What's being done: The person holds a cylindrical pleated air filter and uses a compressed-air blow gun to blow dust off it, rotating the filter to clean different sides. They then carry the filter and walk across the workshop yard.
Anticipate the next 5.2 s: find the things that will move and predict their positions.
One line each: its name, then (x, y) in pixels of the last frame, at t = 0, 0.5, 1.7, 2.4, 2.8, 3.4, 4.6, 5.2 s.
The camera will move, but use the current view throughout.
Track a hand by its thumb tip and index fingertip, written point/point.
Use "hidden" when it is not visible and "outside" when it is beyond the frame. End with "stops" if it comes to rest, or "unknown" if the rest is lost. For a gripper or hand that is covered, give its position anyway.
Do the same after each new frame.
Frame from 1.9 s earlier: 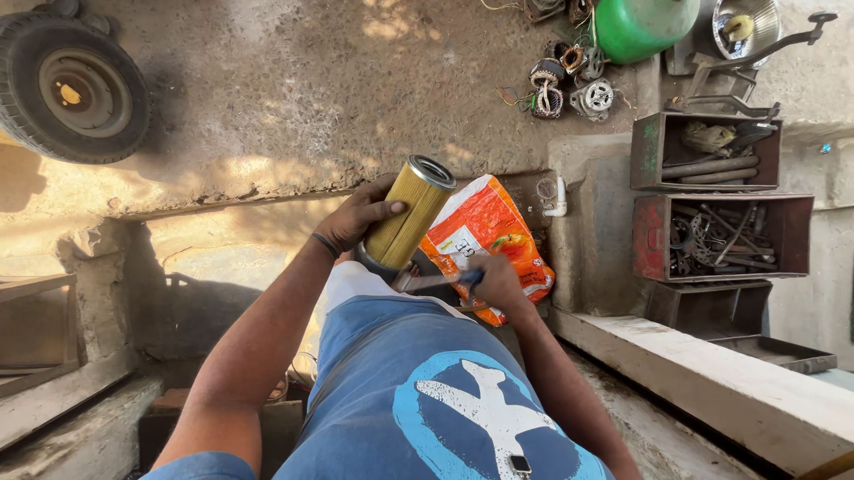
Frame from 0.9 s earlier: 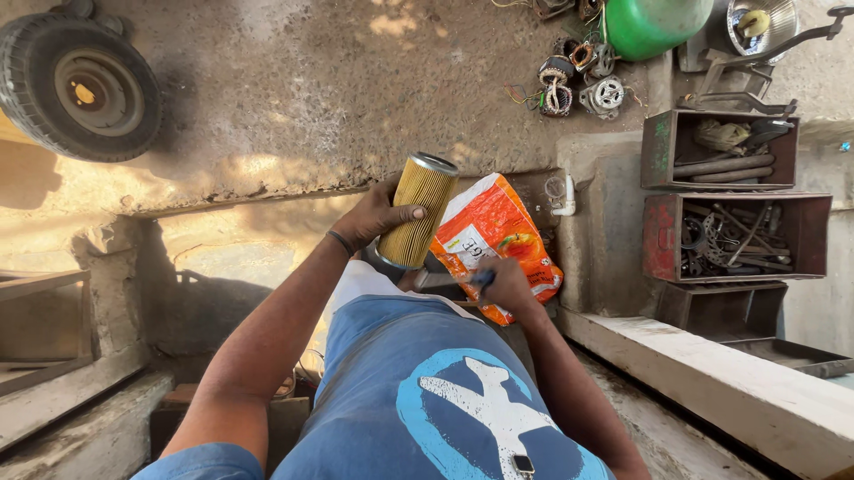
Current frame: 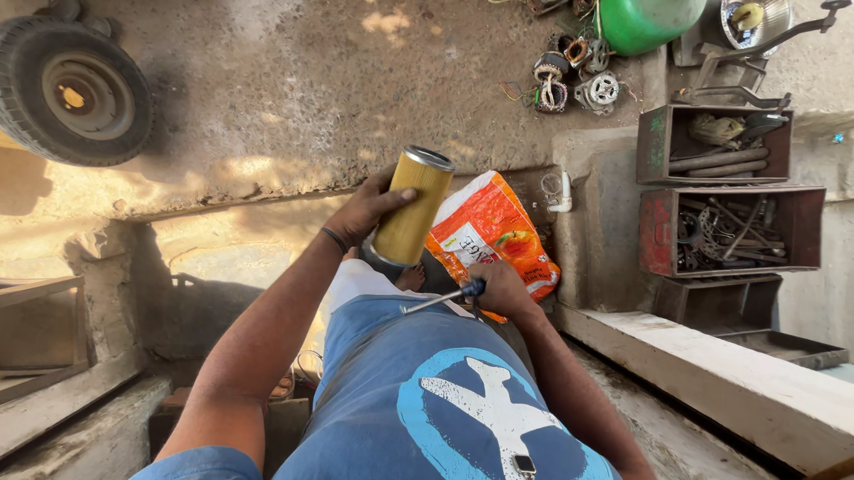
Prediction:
yellow pleated cylindrical air filter: (411, 208) (411, 225) (410, 215) (410, 219) (412, 217) (371, 209) (340, 180) (394, 137)
blue-handled air blow gun: (468, 289) (475, 270) (464, 284) (491, 257) (480, 267) (449, 286) (416, 260) (429, 254)
left hand: (416, 203)/(418, 171) (423, 214)/(428, 183) (422, 203)/(422, 170) (421, 208)/(427, 178) (420, 199)/(424, 175) (361, 139)/(408, 165) (364, 107)/(393, 128) (336, 87)/(364, 106)
right hand: (471, 282)/(481, 283) (472, 269)/(478, 271) (469, 275)/(475, 278) (470, 264)/(478, 266) (472, 264)/(478, 266) (455, 281)/(461, 275) (417, 248)/(432, 251) (424, 247)/(440, 255)

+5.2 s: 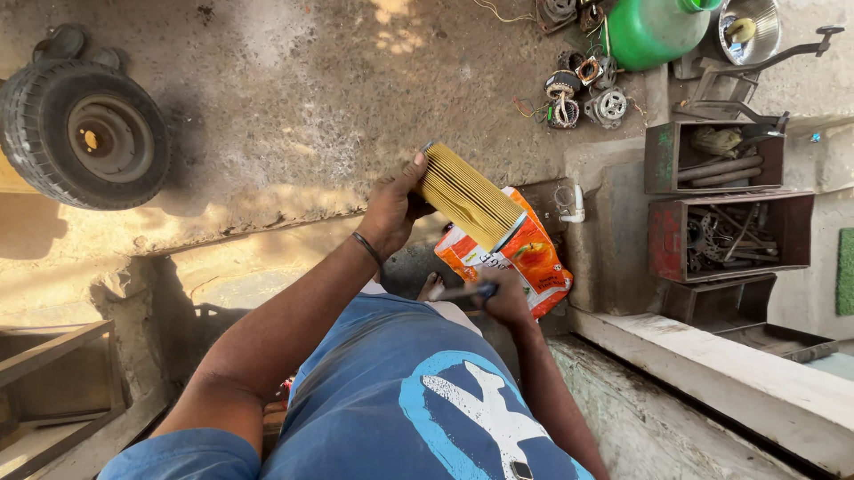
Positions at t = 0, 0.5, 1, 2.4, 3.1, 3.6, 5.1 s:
yellow pleated cylindrical air filter: (468, 197) (434, 150) (433, 160) (368, 246) (375, 187) (357, 208) (337, 203)
blue-handled air blow gun: (480, 289) (465, 289) (470, 265) (450, 293) (433, 258) (429, 271) (424, 278)
left hand: (415, 154)/(435, 166) (405, 177)/(425, 193) (396, 190)/(423, 201) (403, 195)/(412, 194) (333, 145)/(339, 146) (329, 201)/(327, 193) (311, 176)/(306, 178)
right hand: (474, 282)/(492, 290) (466, 282)/(476, 281) (469, 254)/(476, 261) (449, 285)/(465, 286) (421, 272)/(437, 274) (419, 282)/(435, 280) (415, 286)/(430, 279)

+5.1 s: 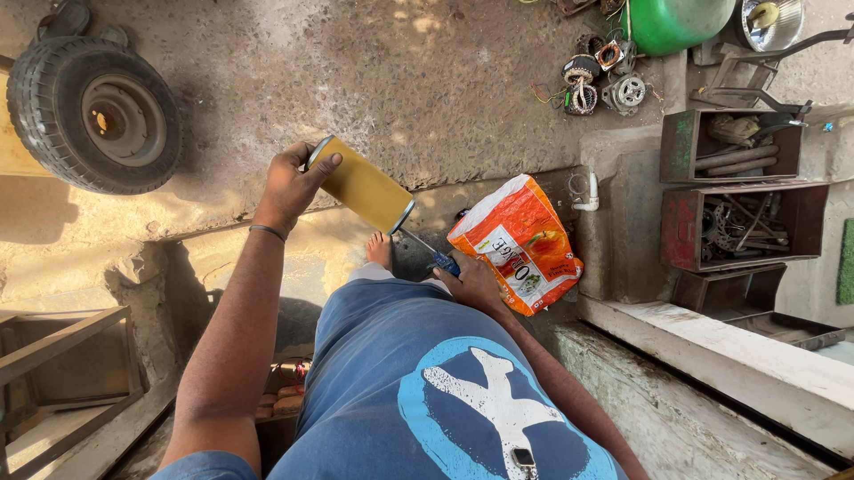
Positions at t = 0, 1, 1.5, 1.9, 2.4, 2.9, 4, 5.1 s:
yellow pleated cylindrical air filter: (362, 185) (356, 188) (372, 197) (394, 206) (364, 192) (354, 184) (344, 181) (363, 166)
blue-handled air blow gun: (444, 263) (443, 264) (441, 264) (441, 245) (437, 254) (440, 251) (442, 251) (475, 242)
left hand: (337, 157)/(330, 159) (329, 157)/(318, 168) (347, 170)/(343, 158) (370, 199)/(366, 174) (348, 178)/(336, 168) (324, 161)/(316, 146) (304, 150)/(304, 151) (364, 203)/(351, 134)
right hand: (436, 271)/(450, 264) (434, 273)/(450, 275) (435, 274)/(446, 270) (432, 255)/(438, 245) (437, 263)/(443, 250) (443, 260)/(446, 243) (443, 261)/(446, 244) (460, 249)/(473, 252)

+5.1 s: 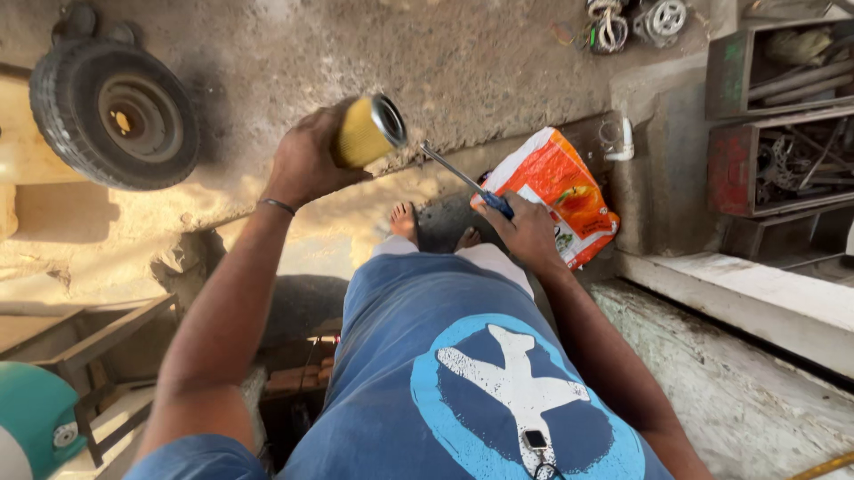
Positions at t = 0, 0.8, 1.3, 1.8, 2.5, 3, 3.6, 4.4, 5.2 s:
yellow pleated cylindrical air filter: (364, 131) (429, 191) (411, 198) (430, 195) (426, 168) (424, 171) (420, 174) (448, 165) (498, 182)
blue-handled air blow gun: (492, 201) (480, 225) (481, 242) (504, 253) (508, 230) (508, 233) (507, 234) (523, 213) (521, 254)
left hand: (369, 170)/(348, 97) (398, 190)/(395, 164) (374, 155)/(374, 180) (397, 156)/(395, 165) (392, 128)/(389, 139) (389, 130)/(386, 145) (382, 132)/(379, 153) (441, 133)/(415, 126) (519, 166)/(510, 127)
right hand: (476, 210)/(492, 212) (459, 232)/(458, 232) (479, 255)/(476, 230) (501, 262)/(500, 240) (505, 237)/(504, 215) (505, 241)/(505, 219) (504, 243)/(505, 220) (520, 223)/(529, 218) (523, 240)/(539, 238)

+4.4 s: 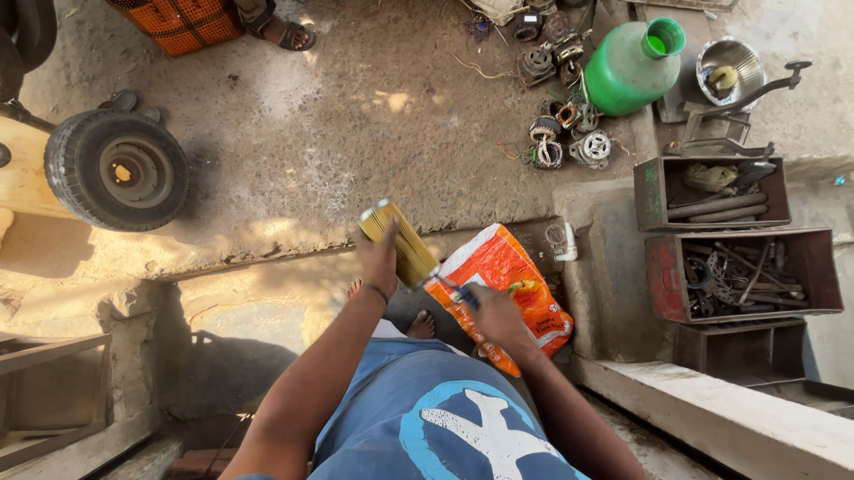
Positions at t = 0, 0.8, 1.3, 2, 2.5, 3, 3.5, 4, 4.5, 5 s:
yellow pleated cylindrical air filter: (399, 244) (431, 257) (431, 269) (417, 316) (399, 332) (475, 367) outside outside outside outside
blue-handled air blow gun: (466, 296) (466, 338) (469, 339) (465, 374) (439, 448) (504, 455) outside outside outside outside
left hand: (393, 215)/(376, 211) (445, 242)/(447, 215) (442, 256)/(447, 236) (418, 309)/(434, 277) (385, 308)/(423, 308) (461, 363)/(478, 336) outside outside outside outside
right hand: (462, 305)/(472, 301) (468, 323)/(482, 323) (463, 328)/(480, 331) (445, 375)/(467, 380) (439, 437)/(460, 433) (486, 441)/(498, 450) outside outside outside outside

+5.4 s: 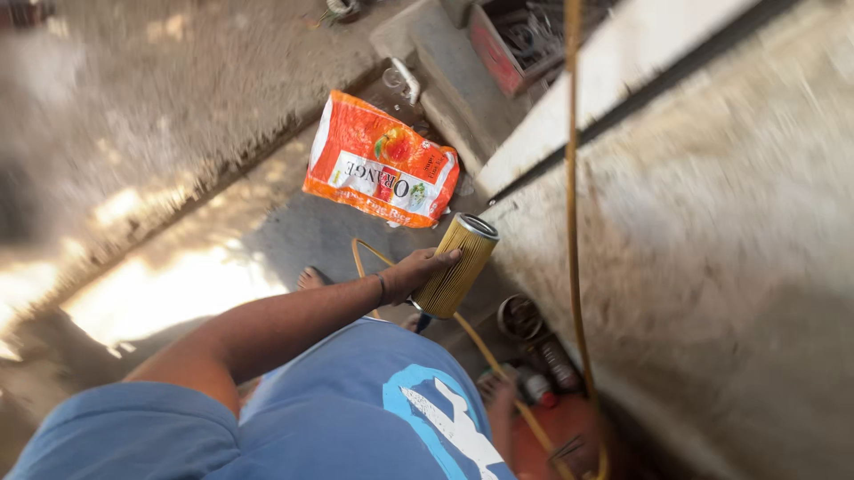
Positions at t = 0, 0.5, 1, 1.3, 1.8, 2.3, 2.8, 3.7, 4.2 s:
yellow pleated cylindrical air filter: (454, 265) (136, 64) outside outside outside outside outside hidden hidden
blue-handled air blow gun: (422, 321) (352, 223) (263, 68) outside outside hidden hidden hidden hidden
left hand: (456, 251)/(463, 265) (133, 74)/(165, 82) outside outside outside outside outside outside outside
right hand: (519, 369)/(518, 363) (344, 241)/(359, 241) (267, 96)/(285, 90) outside outside outside outside outside outside

